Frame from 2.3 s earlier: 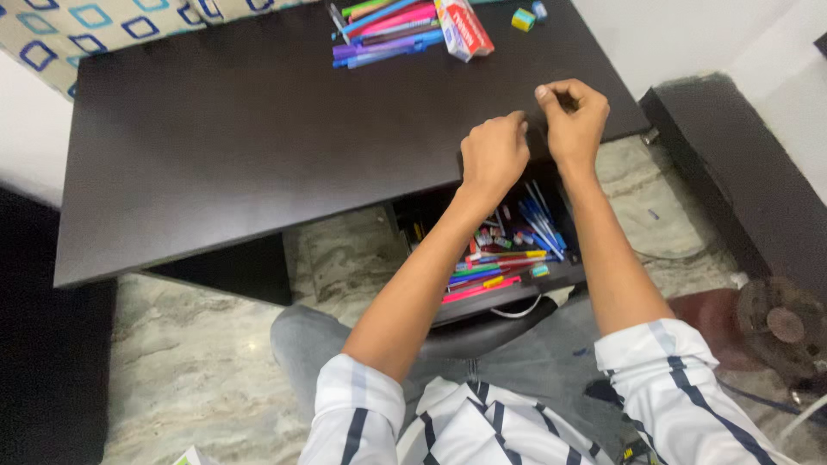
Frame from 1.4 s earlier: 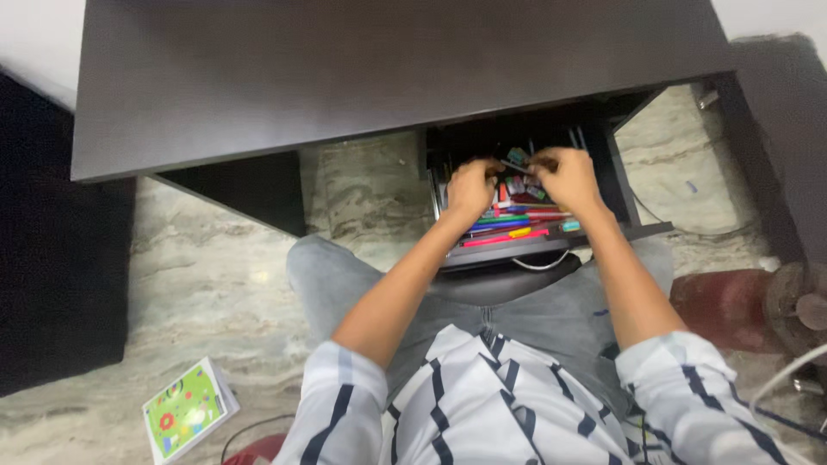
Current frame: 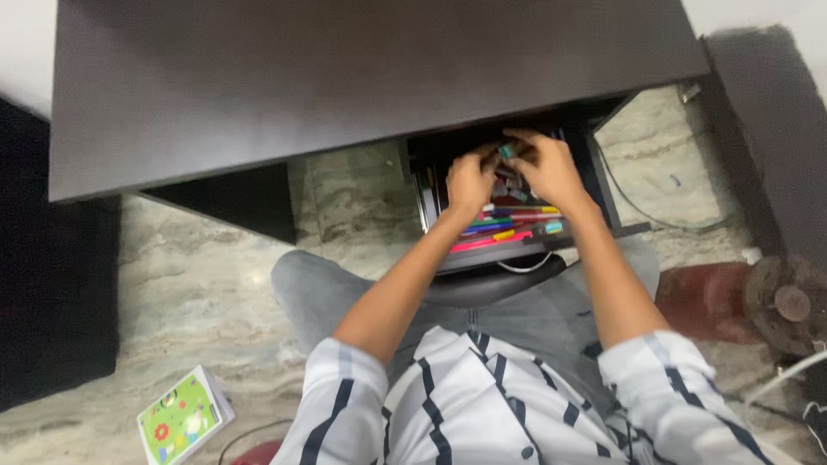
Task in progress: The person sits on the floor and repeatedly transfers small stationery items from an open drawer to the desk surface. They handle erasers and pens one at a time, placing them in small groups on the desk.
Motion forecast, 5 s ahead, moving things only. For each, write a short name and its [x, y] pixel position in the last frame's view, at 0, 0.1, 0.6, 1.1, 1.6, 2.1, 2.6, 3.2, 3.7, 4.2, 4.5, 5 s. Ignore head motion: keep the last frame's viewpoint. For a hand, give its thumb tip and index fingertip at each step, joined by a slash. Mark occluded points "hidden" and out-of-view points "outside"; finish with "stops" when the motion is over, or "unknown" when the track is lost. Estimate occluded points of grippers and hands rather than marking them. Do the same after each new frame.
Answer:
teal and yellow striped eraser: [507, 152] [522, 143] [611, 55] outside outside outside stops
white eraser with yellow end: hidden hidden hidden hidden hidden hidden hidden [507, 162] [507, 162] [507, 162] [522, 157] [561, 145]
left hand: [498, 156]/[495, 145] [511, 146]/[508, 134] [587, 61]/[585, 58] [571, 4]/[571, 3] outside outside [577, 74]/[581, 70] [488, 198]/[490, 191] [473, 186]/[479, 172] [485, 179]/[488, 171] [487, 181]/[494, 164] [548, 140]/[542, 142]
right hand: [514, 165]/[511, 135] [527, 151]/[523, 128] [597, 83]/[610, 40] [581, 27]/outside outside outside [583, 49]/[599, 50] [519, 179]/[525, 177] [518, 180]/[511, 170] [523, 163]/[512, 154] [517, 170]/[508, 163] [562, 149]/[556, 134]

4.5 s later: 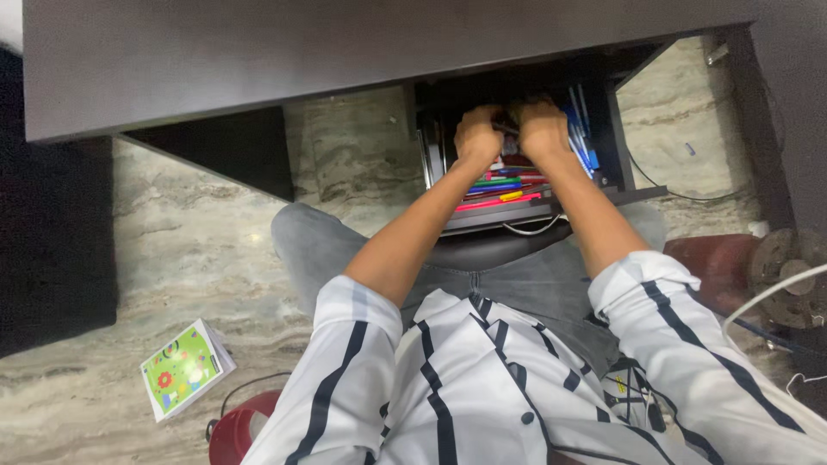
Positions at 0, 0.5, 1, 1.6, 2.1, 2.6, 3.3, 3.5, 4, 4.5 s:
white eraser with yellow end: [533, 102] [575, 84] outside outside outside stops
left hand: [493, 132]/[502, 114] [561, 79]/[555, 84] outside outside outside outside [547, 80]/[546, 77] [509, 120]/[509, 114] [480, 132]/[485, 122] [477, 136]/[483, 126]
right hand: [525, 121]/[516, 114] [576, 89]/[570, 72] outside outside outside outside [548, 94]/[553, 74] [533, 123]/[531, 113] [544, 130]/[535, 110] [517, 129]/[512, 122]

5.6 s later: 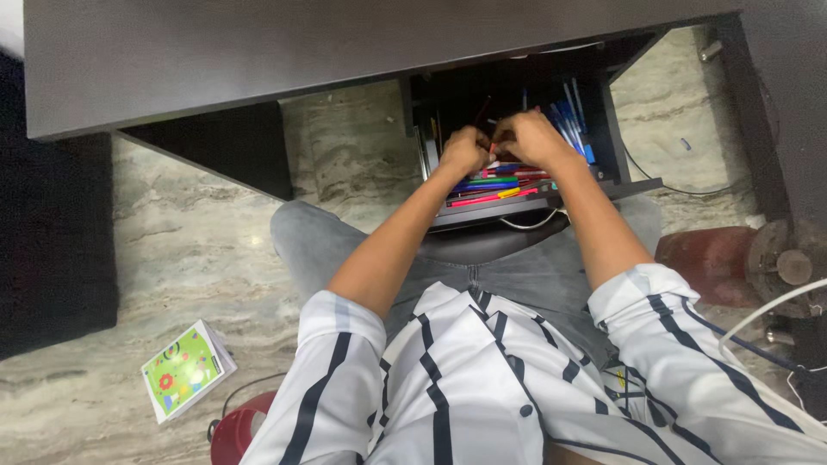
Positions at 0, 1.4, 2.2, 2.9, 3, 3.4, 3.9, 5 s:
orange eraser: [494, 149] outside outside outside stops
white eraser with green end: hidden hidden hidden hidden hidden hidden [501, 150] [510, 133]
left hand: [495, 157]/[487, 146] outside outside outside [583, 8]/[577, 5] [528, 121]/[524, 114] [481, 142]/[483, 132] [506, 133]/[502, 129]
right hand: [502, 147]/[497, 139] outside outside outside outside [542, 88]/[542, 83] [523, 137]/[520, 128] [512, 131]/[514, 117]

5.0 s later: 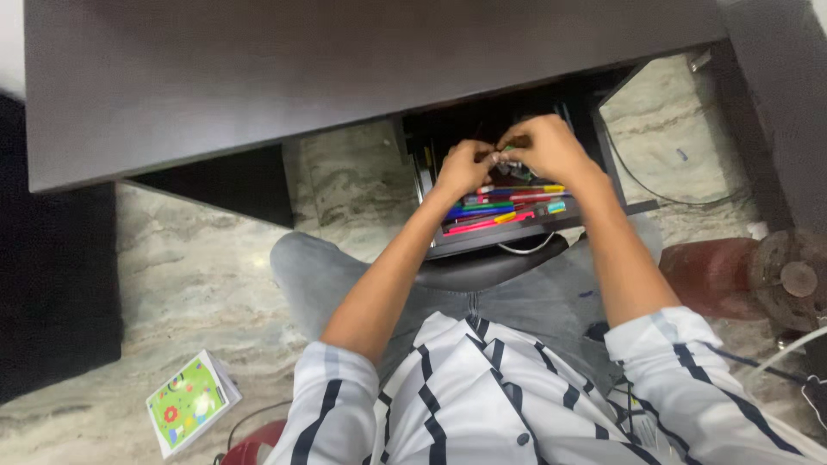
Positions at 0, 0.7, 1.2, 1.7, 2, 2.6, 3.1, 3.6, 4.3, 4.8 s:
white eraser with green end: [501, 158] outside outside outside stops
white eraser with pink end: hidden hidden hidden hidden hidden hidden hidden hidden [503, 154] [586, 41]
left hand: [497, 157]/[494, 152] outside outside outside outside [565, 27]/[566, 20] [494, 152]/[492, 146] [478, 174]/[481, 160] [494, 163]/[493, 152] [569, 38]/[565, 38]
right hand: [503, 156]/[504, 142] outside outside outside outside [571, 9]/[566, 31] [530, 154]/[529, 153] [507, 163]/[498, 150] [504, 160]/[506, 143] [595, 59]/[593, 32]

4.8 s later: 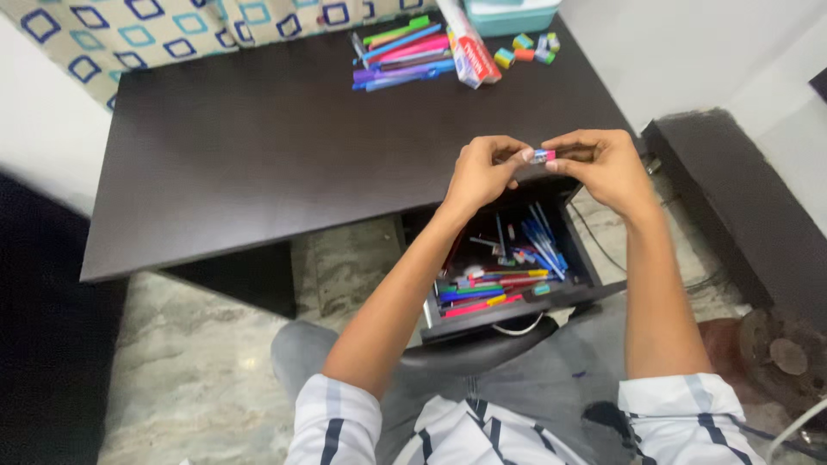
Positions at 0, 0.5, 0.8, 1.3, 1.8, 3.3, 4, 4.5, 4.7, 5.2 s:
white eraser with pink end: [543, 155] [548, 108] [559, 79] [557, 55] [551, 47] hidden hidden hidden [560, 53] [560, 53]
white eraser with orange end: hidden hidden hidden hidden hidden hidden hidden [494, 252] [522, 227] [569, 119]
left hand: [529, 154]/[526, 152] [530, 111]/[527, 110] [534, 93]/[528, 94] [531, 73]/[528, 72] [531, 66]/[529, 65] [472, 255]/[470, 246] [464, 258]/[461, 254] [489, 250]/[482, 243] [516, 227]/[505, 215] [529, 137]/[527, 132]
right hand: [551, 167]/[547, 149] [551, 116]/[559, 105] [557, 86]/[567, 80] [556, 60]/[568, 54] [554, 49]/[558, 50] [515, 244]/[514, 237] [486, 278]/[477, 267] [499, 248]/[497, 242] [532, 225]/[525, 215] [567, 132]/[573, 116]

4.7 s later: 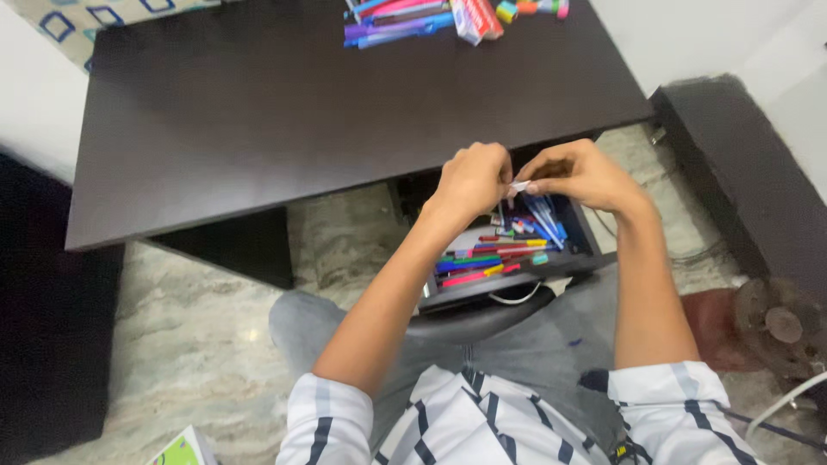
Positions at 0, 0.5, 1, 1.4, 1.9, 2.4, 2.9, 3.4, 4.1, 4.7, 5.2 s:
white eraser with orange end: [519, 187] [569, 80] [547, 39] [544, 19] stops
small white and blue eraser: hidden hidden hidden hidden hidden hidden hidden hidden [491, 227] [555, 115] [571, 77]
left hand: [514, 193]/[503, 181] [530, 99]/[528, 94] [536, 51]/[532, 49] [531, 47]/[528, 39] [537, 41]/[536, 38] [526, 98]/[528, 97] [487, 215]/[489, 209] [459, 236]/[459, 230] [486, 234]/[479, 226] [554, 123]/[550, 121] [538, 74]/[537, 74]
right hand: [530, 190]/[523, 180] [569, 94]/[575, 78] [548, 53]/[555, 40] [549, 34]/[555, 24] [543, 41]/[547, 34] [533, 104]/[536, 99] [515, 214]/[512, 208] [480, 260]/[472, 250] [501, 225]/[494, 218] [554, 127]/[553, 106] [572, 84]/[569, 67]

